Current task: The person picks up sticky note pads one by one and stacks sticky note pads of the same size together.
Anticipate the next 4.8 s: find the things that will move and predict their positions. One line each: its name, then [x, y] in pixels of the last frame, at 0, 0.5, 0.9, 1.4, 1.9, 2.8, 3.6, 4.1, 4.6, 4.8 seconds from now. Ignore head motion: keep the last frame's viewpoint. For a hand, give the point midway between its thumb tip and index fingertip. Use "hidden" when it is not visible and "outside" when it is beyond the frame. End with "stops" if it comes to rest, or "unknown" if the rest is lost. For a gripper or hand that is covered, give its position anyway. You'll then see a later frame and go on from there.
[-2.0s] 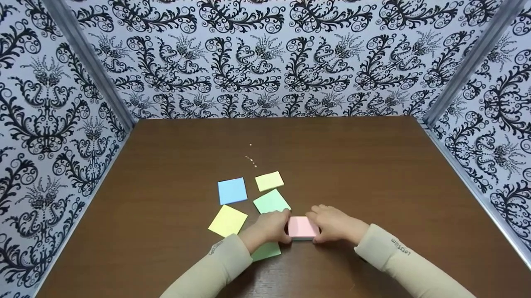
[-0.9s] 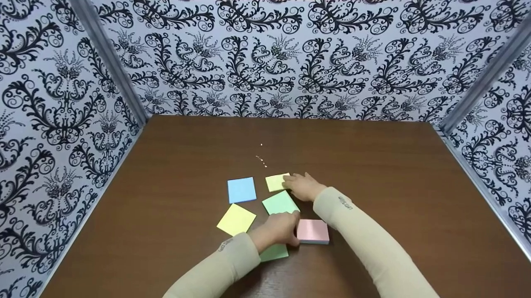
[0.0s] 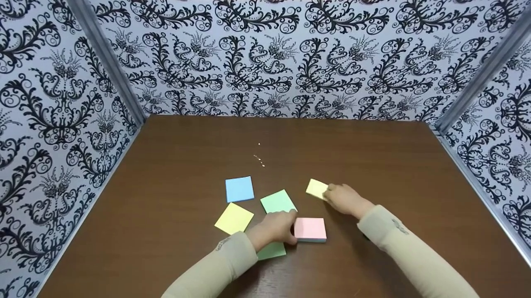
small rectangular yellow sticky note pad: [319, 190] [322, 192] [322, 193] [314, 221] [310, 227] stops
right hand: [327, 201] [331, 205] [330, 203] [320, 225] [312, 233] stops

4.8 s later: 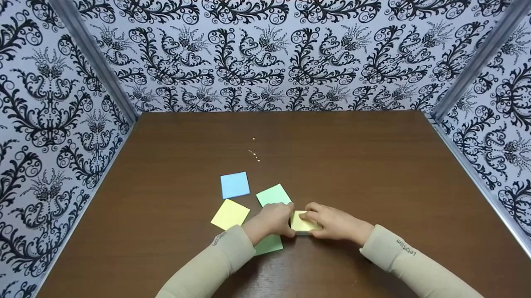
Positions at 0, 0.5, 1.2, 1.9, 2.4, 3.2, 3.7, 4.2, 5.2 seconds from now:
square green sticky note pad: [275, 198] [275, 198] [275, 198] [275, 198] [275, 202] [284, 193] stops
left hand: [293, 227] [293, 227] [281, 216] [241, 211] [247, 217] [257, 228] [260, 243] stops
right hand: [308, 227] [304, 212] [315, 197] [285, 196] [279, 204] [288, 196] stops

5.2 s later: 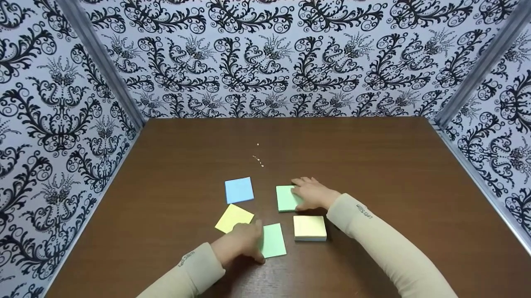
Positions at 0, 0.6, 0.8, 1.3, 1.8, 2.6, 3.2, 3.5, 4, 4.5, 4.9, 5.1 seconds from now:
left hand: [263, 248] [276, 199] [279, 199] stops
right hand: [295, 203] [294, 202] [294, 202] [294, 202] [294, 202] [275, 248] [270, 255] [264, 255] [270, 252] [273, 251] [266, 248] [265, 249]

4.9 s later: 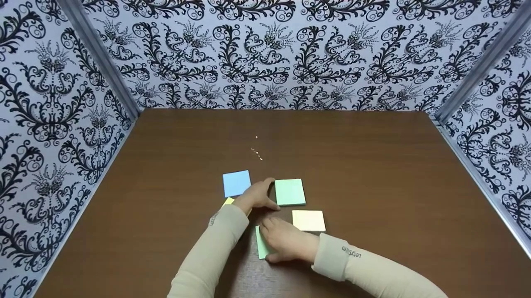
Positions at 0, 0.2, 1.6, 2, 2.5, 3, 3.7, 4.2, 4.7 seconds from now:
square green sticky note pad: [271, 241] [271, 241] [289, 192] stops
right hand: [264, 242] [263, 243] [288, 195] [283, 196] stops

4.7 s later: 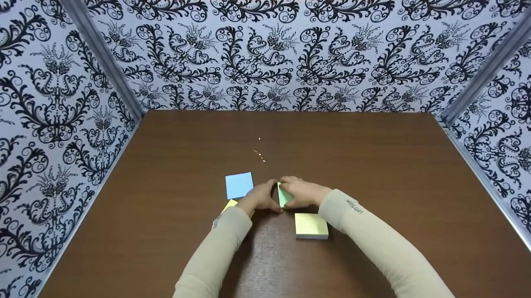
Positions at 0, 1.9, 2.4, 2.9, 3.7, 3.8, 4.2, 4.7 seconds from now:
square yellow sticky note pad: [231, 204] [231, 204] [254, 216] [264, 235] stops

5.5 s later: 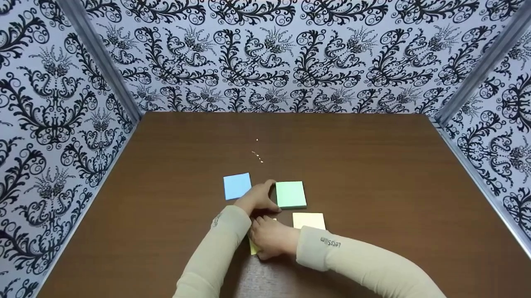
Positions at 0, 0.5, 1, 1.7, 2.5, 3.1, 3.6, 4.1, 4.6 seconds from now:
square yellow sticky note pad: [262, 237] [264, 240] [280, 199] [289, 194] stops
right hand: [260, 245] [263, 249] [280, 210] [286, 199] [284, 199] [284, 199] [283, 200] [284, 201] [296, 200]

